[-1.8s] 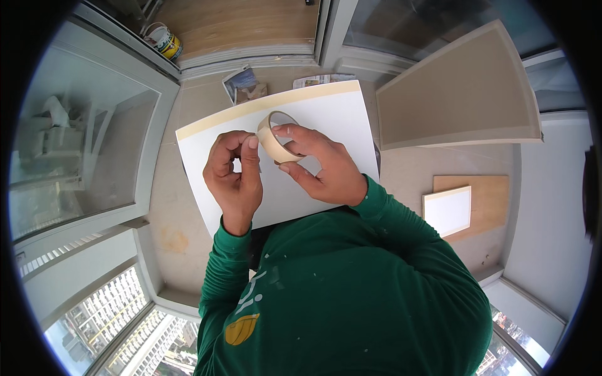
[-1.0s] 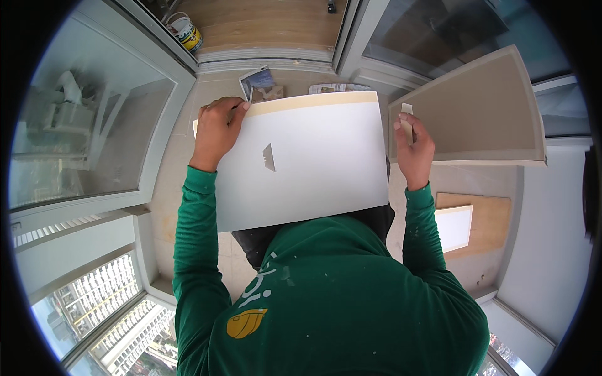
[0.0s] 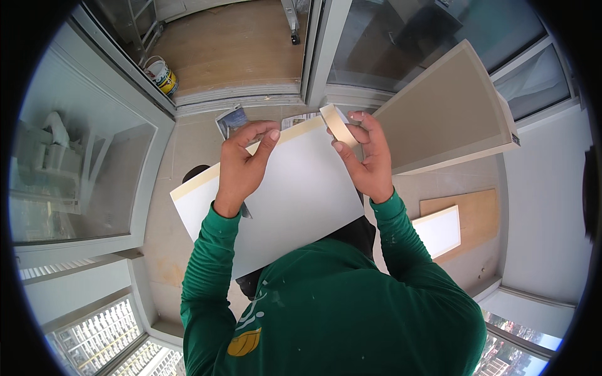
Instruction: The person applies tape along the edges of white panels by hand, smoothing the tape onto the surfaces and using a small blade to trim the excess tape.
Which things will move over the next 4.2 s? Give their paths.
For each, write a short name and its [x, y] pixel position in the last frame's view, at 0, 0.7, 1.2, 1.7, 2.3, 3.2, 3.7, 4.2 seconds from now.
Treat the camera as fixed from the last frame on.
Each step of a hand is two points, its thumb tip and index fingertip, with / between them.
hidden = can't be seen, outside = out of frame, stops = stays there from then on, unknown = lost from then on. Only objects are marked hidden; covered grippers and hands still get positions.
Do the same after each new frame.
roll of masking tape: [340, 129] [303, 136] [302, 143] [330, 176] [340, 170] [345, 163] [346, 162] hidden
left hand: [274, 132]/[273, 126] [286, 113]/[287, 114] [271, 116]/[271, 117] [296, 134]/[293, 133] [307, 123]/[305, 123] stops
right hand: [336, 145]/[352, 113] [302, 152]/[309, 117] [299, 156]/[305, 128] [324, 185]/[321, 170] [333, 180]/[335, 157] [337, 172]/[338, 154] [338, 170]/[339, 152] unknown

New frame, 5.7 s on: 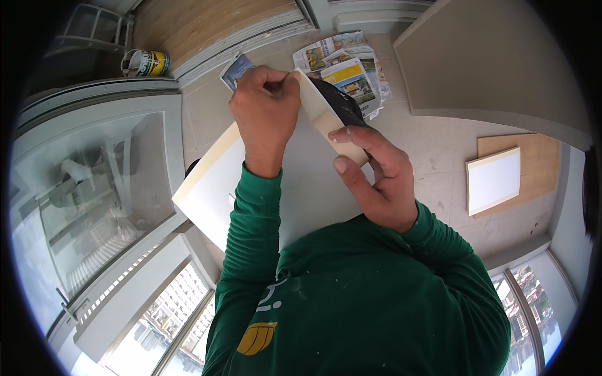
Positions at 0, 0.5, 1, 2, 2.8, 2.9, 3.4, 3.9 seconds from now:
roll of masking tape: [351, 150] [351, 157] [350, 158] [339, 154] [336, 145] [338, 137] [353, 162] [392, 229]
large white panel with taped edges: [275, 174] [274, 173] [267, 172] [271, 168] [276, 180] [278, 181] [276, 180] [288, 178]
left hand: [293, 75]/[282, 80] [290, 84]/[280, 74] [291, 102]/[288, 84] [280, 97]/[283, 64] [298, 64]/[300, 63] [298, 63]/[298, 62] [303, 61]/[294, 57] [284, 55]/[286, 53]
right hand: [340, 164]/[336, 136] [339, 171]/[336, 143] [341, 174]/[339, 145] [335, 175]/[332, 145] [341, 165]/[330, 135] [344, 159]/[330, 132] [362, 178]/[342, 158] [392, 234]/[381, 216]

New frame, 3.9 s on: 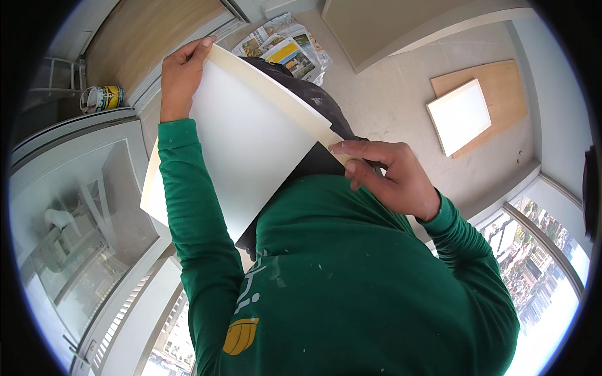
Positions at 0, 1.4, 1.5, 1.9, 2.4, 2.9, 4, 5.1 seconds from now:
roll of masking tape: [352, 158] [343, 144] [343, 144] [344, 147] stops
left hand: [210, 39]/[214, 39] [229, 85]/[214, 54] [232, 88]/[217, 56] [232, 88]/[227, 57] [233, 88]/[228, 59] [233, 88]/[228, 58] [233, 88]/[228, 59] [235, 87]/[236, 58]
right hand: [354, 163]/[334, 147] [343, 154]/[332, 139] [343, 154]/[332, 139] [343, 155]/[333, 141] [340, 155]/[333, 143] [340, 154]/[333, 143] [341, 155]/[332, 143] [344, 159]/[334, 145]

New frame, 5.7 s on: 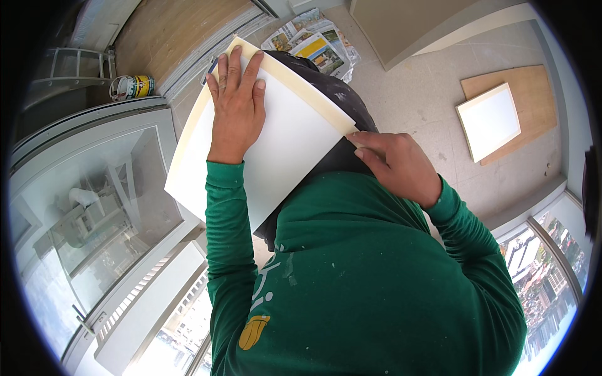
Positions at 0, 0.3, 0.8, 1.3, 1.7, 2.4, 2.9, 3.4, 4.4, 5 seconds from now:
roll of masking tape: [364, 147] [364, 147] [365, 148] [365, 147] [365, 146] [365, 147] [365, 146] [365, 145] [368, 145] [375, 151]
left hand: [258, 80]/[261, 54] [259, 81]/[265, 55] [275, 88]/[274, 63] [288, 92]/[274, 63] [289, 92]/[274, 63] [288, 92]/[274, 64] [288, 92]/[274, 63] [295, 105]/[276, 63] [299, 106]/[292, 76] [298, 104]/[284, 67]
right hand: [361, 153]/[353, 141] [362, 153]/[354, 140] [363, 153]/[355, 140] [362, 153]/[355, 141] [363, 151]/[355, 140] [363, 151]/[355, 139] [363, 151]/[354, 139] [363, 151]/[354, 137] [366, 149]/[358, 135] [368, 166]/[355, 142]

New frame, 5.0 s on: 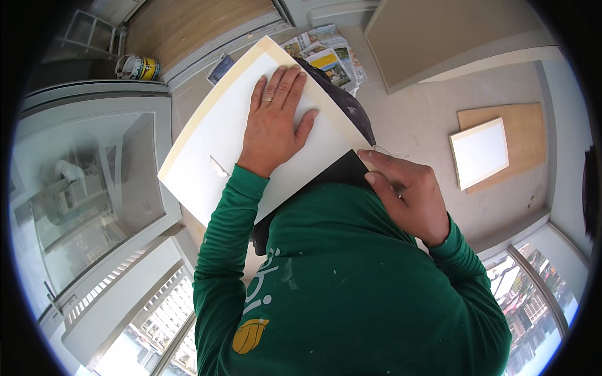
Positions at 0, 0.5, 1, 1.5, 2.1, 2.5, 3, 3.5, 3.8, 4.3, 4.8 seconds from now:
roll of masking tape: [381, 164] [369, 165] [374, 166] [368, 167] [366, 164] stops
left hand: [310, 111]/[304, 73] [311, 111]/[303, 75] [311, 111]/[302, 72] [310, 110]/[302, 70] [309, 110]/[307, 73] [309, 110]/[308, 77] [307, 111]/[313, 84] [308, 111]/[313, 86] [308, 112]/[319, 90] [320, 126]/[319, 91] [320, 127]/[323, 95]

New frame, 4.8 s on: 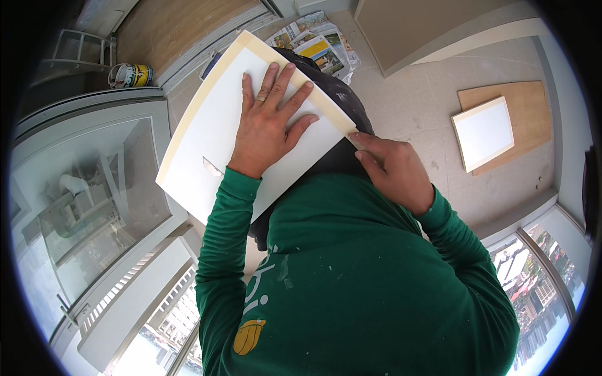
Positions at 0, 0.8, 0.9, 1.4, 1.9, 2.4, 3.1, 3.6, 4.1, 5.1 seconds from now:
roll of masking tape: [363, 149] [376, 145] [375, 144] [374, 147] [370, 146] [369, 144] [371, 147] [370, 145] [370, 144] [366, 148]

